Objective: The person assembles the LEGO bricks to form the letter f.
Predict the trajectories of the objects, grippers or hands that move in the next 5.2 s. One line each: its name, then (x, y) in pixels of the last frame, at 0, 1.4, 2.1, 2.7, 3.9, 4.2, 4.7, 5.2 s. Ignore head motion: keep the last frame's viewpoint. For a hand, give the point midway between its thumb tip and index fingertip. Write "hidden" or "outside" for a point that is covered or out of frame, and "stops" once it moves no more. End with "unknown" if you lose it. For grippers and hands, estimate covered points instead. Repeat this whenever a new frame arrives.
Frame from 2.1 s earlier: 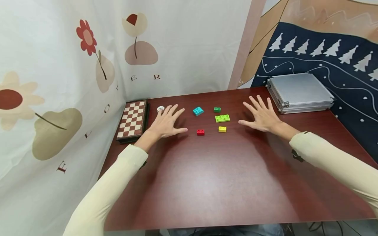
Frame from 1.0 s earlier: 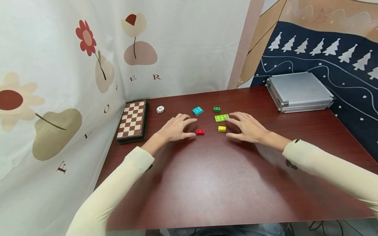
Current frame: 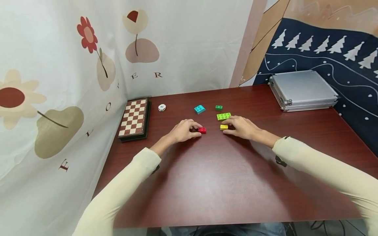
yellow LEGO brick: (224, 127) (219, 126) (208, 127) (204, 127) stops
right hand: (218, 128) (214, 128) (202, 128) (199, 128) (196, 131) (197, 131) (198, 128) (206, 118)

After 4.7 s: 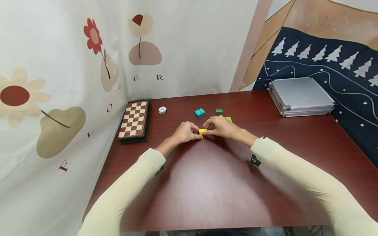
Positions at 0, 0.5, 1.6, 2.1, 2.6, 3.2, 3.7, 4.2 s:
long lime green LEGO plate: (228, 119) (228, 119) (223, 120) (224, 120) (222, 121) (216, 122) (211, 123) (208, 129)
right hand: (199, 131) (207, 121) (219, 120) (219, 122) (217, 122) (209, 122) (204, 125) (202, 130)

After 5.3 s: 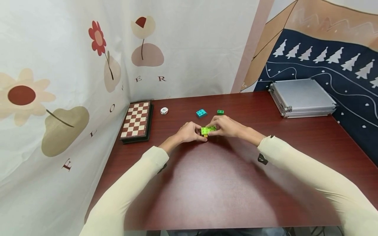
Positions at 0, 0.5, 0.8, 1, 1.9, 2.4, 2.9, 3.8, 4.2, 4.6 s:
right hand: (202, 132) (200, 132) (201, 132) (201, 132) (201, 133) (200, 132) (201, 132) (211, 114) (217, 109) (217, 109)

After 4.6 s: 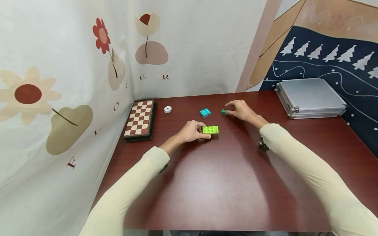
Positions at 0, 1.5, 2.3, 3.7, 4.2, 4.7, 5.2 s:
small dark green LEGO brick: (224, 111) (224, 119) (223, 119) (214, 122) (210, 126) stops
right hand: (221, 109) (217, 117) (217, 119) (208, 124) (203, 127) stops

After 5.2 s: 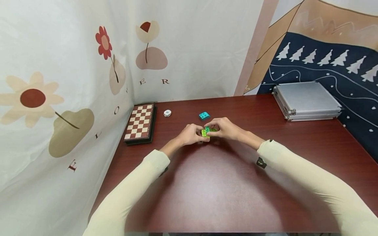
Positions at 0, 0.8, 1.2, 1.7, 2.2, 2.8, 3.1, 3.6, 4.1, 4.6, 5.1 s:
turquoise LEGO brick: (204, 116) (204, 116) (204, 116) (204, 116) (204, 116) (203, 116) (204, 115) (213, 117) (222, 122) (225, 123) (220, 119)
right hand: (201, 131) (201, 133) (202, 128) (206, 115) (208, 111) (199, 114) (199, 115) (208, 117) (217, 122) (219, 123) (215, 119)

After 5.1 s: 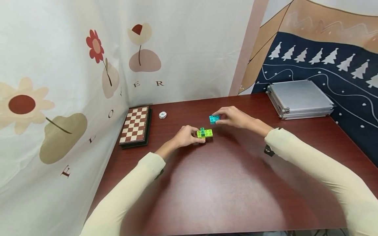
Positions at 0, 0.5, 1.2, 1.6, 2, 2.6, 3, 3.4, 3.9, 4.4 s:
long lime green LEGO plate: (205, 133) (205, 134) (205, 134) (205, 135) (205, 134) (205, 135) (205, 134) (204, 135) (206, 133) (214, 132)
small dark green LEGO brick: (203, 131) (203, 132) (203, 132) (203, 132) (203, 132) (203, 133) (203, 133) (202, 133) (204, 131) (210, 129)
turquoise LEGO brick: (214, 119) (207, 122) (204, 127) (205, 127) (205, 128) (205, 128) (205, 128) (204, 127) (206, 126) (212, 124)
left hand: (198, 139) (198, 140) (198, 139) (198, 139) (198, 139) (198, 139) (198, 139) (198, 138) (200, 131) (204, 129)
right hand: (210, 120) (203, 124) (199, 129) (199, 129) (199, 129) (199, 130) (200, 130) (200, 130) (201, 128) (211, 125)

